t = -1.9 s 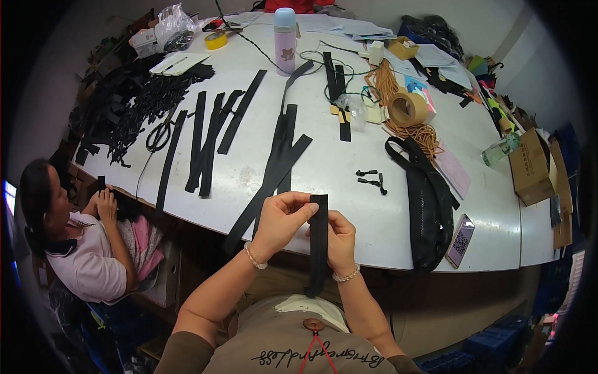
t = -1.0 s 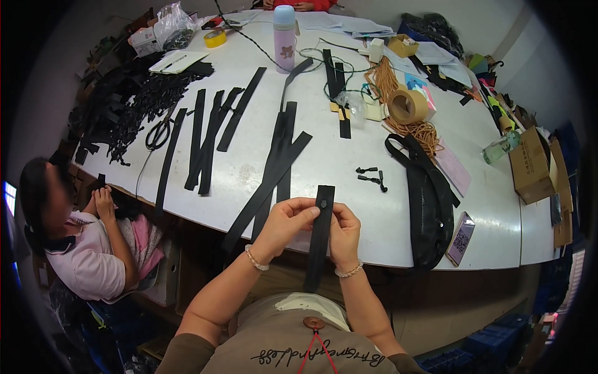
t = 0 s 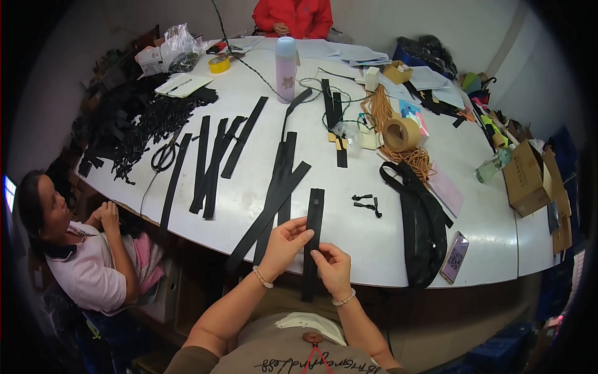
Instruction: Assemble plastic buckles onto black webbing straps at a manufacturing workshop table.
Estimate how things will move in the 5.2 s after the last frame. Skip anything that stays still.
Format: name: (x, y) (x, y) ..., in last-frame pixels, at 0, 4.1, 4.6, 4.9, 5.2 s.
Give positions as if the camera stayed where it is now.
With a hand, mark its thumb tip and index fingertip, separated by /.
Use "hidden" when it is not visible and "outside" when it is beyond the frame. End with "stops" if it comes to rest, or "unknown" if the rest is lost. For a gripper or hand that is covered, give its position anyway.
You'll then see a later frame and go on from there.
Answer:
black webbing strap: hidden (195, 160) (195, 160) (192, 158) (294, 211)
left hand: (311, 233)/(311, 219) (281, 201)/(274, 199) (209, 154)/(199, 144) (204, 162)/(201, 153) (275, 227)/(284, 208)

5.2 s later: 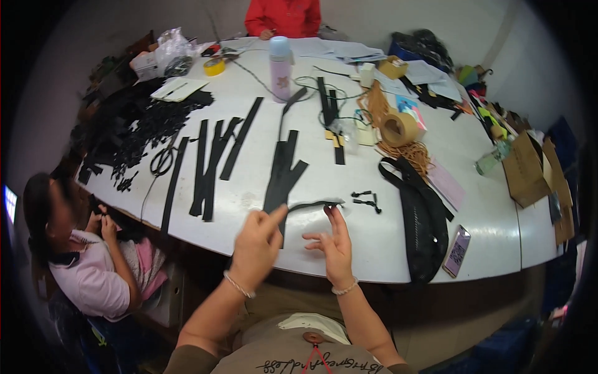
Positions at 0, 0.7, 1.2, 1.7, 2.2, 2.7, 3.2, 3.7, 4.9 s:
black webbing strap: (289, 210) (339, 265) (325, 267) (328, 267) (336, 260) (313, 249) (251, 222) (220, 201) (310, 230)
left hand: (273, 227)/(282, 208) (320, 238)/(317, 215) (336, 224)/(336, 233) (333, 221)/(336, 230) (325, 218)/(334, 223) (309, 219)/(316, 218) (262, 168)/(266, 161) (237, 157)/(238, 151) (317, 203)/(320, 205)
right hand: (326, 235)/(334, 210) (345, 239)/(340, 234) (332, 243)/(327, 237) (333, 246)/(328, 240) (334, 239)/(329, 236) (327, 244)/(322, 237) (331, 244)/(326, 239) (330, 245)/(325, 240) (320, 215)/(318, 211)

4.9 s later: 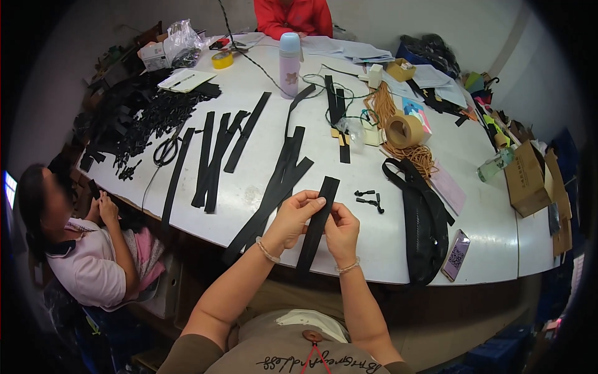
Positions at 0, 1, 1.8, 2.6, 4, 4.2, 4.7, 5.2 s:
black webbing strap: (317, 225) (316, 236) (319, 232) (198, 143) hidden hidden hidden hidden
black webbing strap: (246, 131) (246, 131) (246, 131) (246, 131) (246, 131) (245, 142) (250, 144) (250, 152)
left hand: (322, 199)/(325, 202) (317, 206)/(328, 210) (323, 219)/(329, 214) (206, 102)/(201, 100) (260, 175)/(248, 159) (261, 176)/(246, 160) (259, 175)/(248, 166) (256, 177)/(249, 177)
right hand: (324, 212)/(322, 208) (324, 228)/(321, 222) (321, 224)/(319, 220) (333, 240)/(329, 236) (336, 241)/(333, 238) stops

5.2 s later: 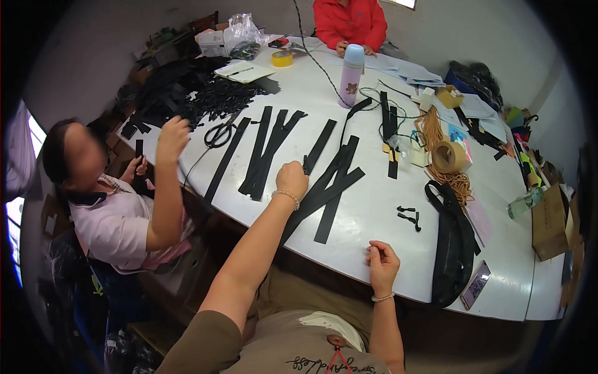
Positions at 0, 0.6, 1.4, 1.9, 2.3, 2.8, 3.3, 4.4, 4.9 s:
black webbing strap: (317, 150) (305, 158) (365, 220) (353, 232) (358, 234) (331, 201) (269, 138) (266, 151) (266, 151)
black webbing strap: (316, 203) (316, 203) (316, 203) (316, 203) (316, 203) (316, 203) (316, 203) (321, 200) (385, 262)
left hand: (304, 177)/(298, 176) (305, 178)/(305, 173) (360, 259)/(363, 240) (352, 237)/(360, 231) (351, 236)/(357, 221) (323, 182)/(324, 165) (263, 128)/(273, 126) (314, 205)/(310, 194) (363, 277)/(363, 266)
right hand: (373, 249)/(371, 244) (373, 250)/(371, 245) (363, 248)/(363, 243) (352, 260)/(356, 250) (354, 271)/(355, 266) (364, 269)/(360, 260) (367, 269)/(363, 264) (368, 264)/(363, 259) (391, 237)/(382, 234)

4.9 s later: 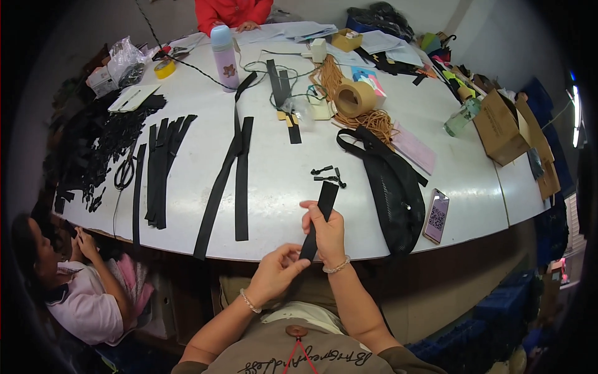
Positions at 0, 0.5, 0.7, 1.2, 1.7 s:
black webbing strap: (312, 238) (297, 255) (297, 260) (290, 262) (292, 262)
small black plastic buckle: (337, 173) (337, 173) (336, 179) (305, 228) (312, 229)
left hand: (302, 258)/(300, 246) (282, 226)/(290, 224) (289, 235)/(294, 229) (287, 228)/(290, 208) (301, 246)/(302, 230)
right hand: (315, 207)/(305, 207) (330, 186)/(333, 176) (338, 185)/(340, 179) (314, 220)/(304, 219) (314, 223)/(309, 226)

